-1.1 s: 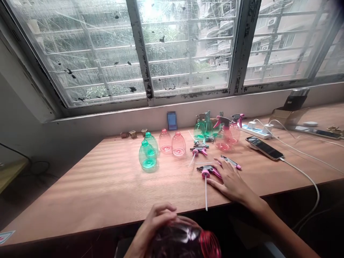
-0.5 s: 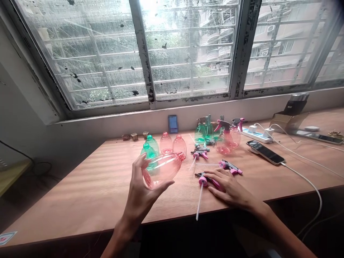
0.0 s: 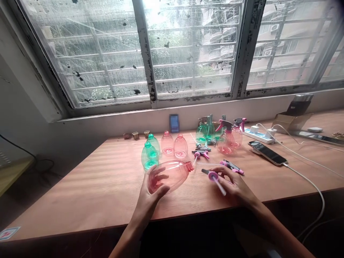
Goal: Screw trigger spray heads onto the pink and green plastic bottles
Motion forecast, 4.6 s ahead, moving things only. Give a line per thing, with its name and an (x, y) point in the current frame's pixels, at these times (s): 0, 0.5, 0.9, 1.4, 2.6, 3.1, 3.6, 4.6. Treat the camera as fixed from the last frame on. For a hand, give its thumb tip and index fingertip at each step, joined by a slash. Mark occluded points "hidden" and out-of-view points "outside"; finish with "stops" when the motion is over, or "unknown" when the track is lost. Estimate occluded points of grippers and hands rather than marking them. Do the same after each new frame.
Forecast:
translucent pink plastic bottle: (169, 176) (164, 177) (167, 176) (167, 176) (175, 147) (187, 138) (187, 139) (168, 154)
pink and black trigger spray head: (215, 176) (222, 169) (228, 163) (228, 165) (208, 147) (223, 140) (224, 141) (212, 156)
left hand: (167, 182)/(159, 166) (158, 178)/(154, 166) (162, 178)/(157, 167) (162, 178)/(156, 166) (182, 175)/(153, 132) unknown

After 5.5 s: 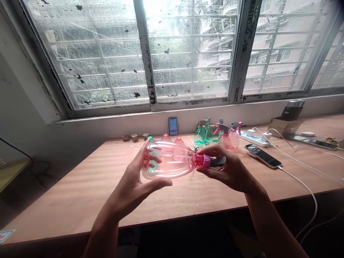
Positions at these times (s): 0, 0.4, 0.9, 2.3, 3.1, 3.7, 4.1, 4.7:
left hand: (170, 174)/(158, 144) (167, 184)/(146, 136) (172, 182)/(144, 133) (164, 178)/(146, 137) (162, 175)/(153, 140) (152, 166)/(150, 138) (160, 175)/(143, 135) (162, 174)/(144, 135)
right hand: (198, 170)/(200, 158) (196, 171)/(197, 160) (199, 168)/(199, 157) (198, 169)/(198, 160) (193, 175)/(195, 164) (193, 170)/(195, 162) stops

